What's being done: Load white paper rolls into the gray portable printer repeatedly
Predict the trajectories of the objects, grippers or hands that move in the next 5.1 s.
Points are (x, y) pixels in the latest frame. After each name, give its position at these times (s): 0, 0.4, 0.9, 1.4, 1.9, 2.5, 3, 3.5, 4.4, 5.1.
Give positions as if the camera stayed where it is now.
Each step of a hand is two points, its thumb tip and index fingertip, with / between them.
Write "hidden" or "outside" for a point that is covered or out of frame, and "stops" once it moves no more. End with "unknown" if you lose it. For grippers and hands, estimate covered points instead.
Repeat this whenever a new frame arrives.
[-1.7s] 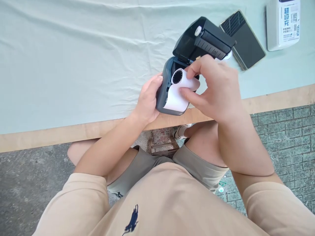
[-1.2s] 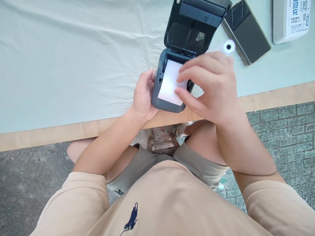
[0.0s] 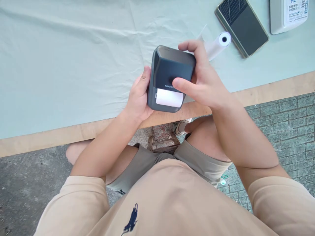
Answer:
white paper roll with wide black core: (169, 98) (174, 74) (177, 82) (253, 29) (215, 76) stops
white paper roll with narrow core: (218, 45) (218, 45) (218, 45) (218, 45) (218, 45) (219, 98) (179, 72) (173, 76) (173, 99) (168, 97)
left hand: (147, 60)/(166, 71) (146, 62)/(163, 70) (157, 65)/(169, 72) (146, 60)/(166, 64) (147, 61)/(165, 68) (149, 62)/(167, 68) (153, 64)/(166, 71) (151, 63)/(166, 69) (167, 83)/(170, 72) (153, 59)/(167, 71)
right hand: (170, 86)/(175, 53) (244, 23)/(239, 28) (184, 82)/(185, 83) (232, 59)/(237, 25) (238, 59)/(243, 43) (192, 76)/(195, 55) (179, 77)/(175, 66) (175, 83)/(171, 65) (190, 71)/(183, 68) (172, 89)/(170, 55)

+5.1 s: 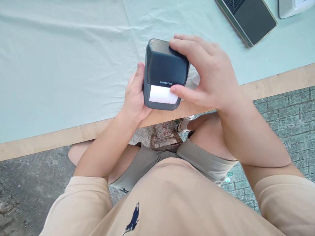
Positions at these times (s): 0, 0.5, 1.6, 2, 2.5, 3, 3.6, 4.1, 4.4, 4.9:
white paper roll with wide black core: (196, 79) (196, 79) (196, 79) (196, 79) (212, 69) (189, 113) (172, 66) (171, 62) (171, 66) (160, 71)
white paper roll with narrow core: (163, 95) (171, 74) (272, 8) (235, 44) stops
left hand: (146, 55)/(162, 66) (144, 59)/(160, 65) (137, 57)/(157, 58) (139, 56)/(161, 54) (139, 54)/(162, 53) (141, 54)/(160, 63) (145, 56)/(160, 65) (145, 56)/(162, 62) (146, 57)/(161, 65) (138, 52)/(163, 60)
right hand: (168, 86)/(163, 49) (173, 67)/(171, 49) (248, 42)/(257, 16) (231, 69)/(235, 41) (203, 76)/(217, 73) (183, 122)/(198, 99) (170, 77)/(163, 62) (161, 70)/(170, 57) (162, 77)/(168, 56) (168, 98)/(167, 86)

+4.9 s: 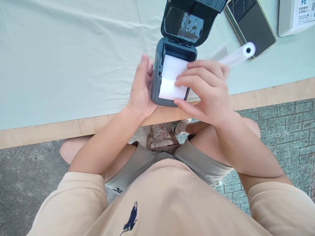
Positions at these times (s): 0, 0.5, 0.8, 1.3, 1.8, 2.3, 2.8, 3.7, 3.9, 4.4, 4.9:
white paper roll with wide black core: (174, 71) (178, 72) (176, 71) (173, 95) (172, 97) (176, 68) (177, 76) (213, 81) (206, 78) stops
white paper roll with narrow core: (239, 55) (239, 55) (239, 55) (239, 55) (239, 55) (239, 55) (239, 55) (239, 55) (239, 55) (237, 56) (193, 84)
left hand: (151, 49)/(174, 61) (169, 81)/(171, 67) (168, 80)/(169, 68) (172, 72)/(170, 65) (155, 55)/(173, 67) (156, 53)/(169, 63) (157, 51)/(167, 70) (160, 61)/(172, 64) (160, 61)/(170, 65) (161, 63)/(169, 65) unknown
right hand: (174, 98)/(175, 87) (221, 52)/(237, 18) (219, 38)/(214, 26) (177, 74)/(187, 49) (182, 79)/(184, 45) (292, 22)/(236, 43) (182, 78)/(180, 74) (204, 86)/(209, 76) (198, 88)/(207, 69) (227, 67)/(246, 41) (190, 98)/(187, 62)

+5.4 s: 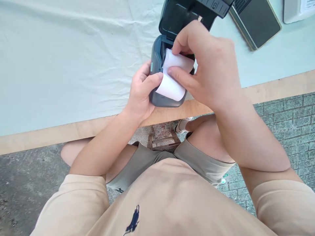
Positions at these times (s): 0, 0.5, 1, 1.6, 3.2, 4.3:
white paper roll with narrow core: (179, 64) (171, 66) (173, 66) (169, 90) (171, 67) hidden
left hand: (163, 68)/(164, 67) (165, 76)/(164, 64) (161, 68)/(165, 63) (161, 66)/(165, 65) (149, 53)/(162, 63) (146, 55)/(161, 61)
right hand: (173, 73)/(172, 58) (184, 80)/(189, 76) unknown

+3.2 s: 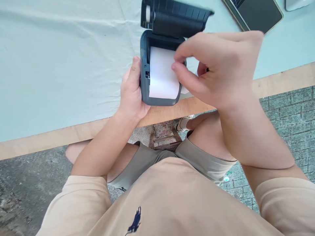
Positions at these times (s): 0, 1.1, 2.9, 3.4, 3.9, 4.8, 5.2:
gray portable printer: (162, 69) (164, 69) (162, 71) (157, 75) stops
white paper roll with wide black core: (199, 83) (199, 83) (205, 66) hidden hidden hidden hidden
white paper roll with narrow core: (163, 66) hidden (247, 38) stops
left hand: (141, 53)/(156, 62) (139, 54)/(155, 59) (160, 72)/(158, 57) (194, 113)/(186, 59) (180, 101)/(169, 64) (173, 105)/(158, 59) (165, 105)/(150, 51)

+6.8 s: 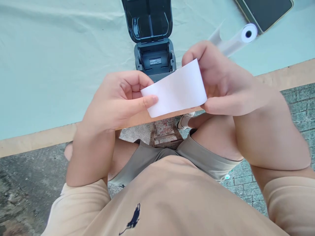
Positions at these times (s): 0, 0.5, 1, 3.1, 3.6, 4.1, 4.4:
gray portable printer: (156, 68) (156, 68) (156, 68) (156, 68) (142, 61) (130, 67) (132, 59)
white paper roll with wide black core: (186, 84) (184, 65) (155, 57) (159, 83) (146, 96) (143, 91) (149, 82)
left hand: (162, 105)/(158, 96) (144, 70)/(139, 76) (127, 50)/(134, 66) (132, 69)/(133, 51) (126, 67)/(135, 48) unknown
right hand: (196, 111)/(192, 76) (185, 79)/(190, 44) (160, 65)/(152, 48) (172, 71)/(173, 45) (161, 96)/(155, 39) (151, 94)/(151, 68) (153, 85)/(163, 86)

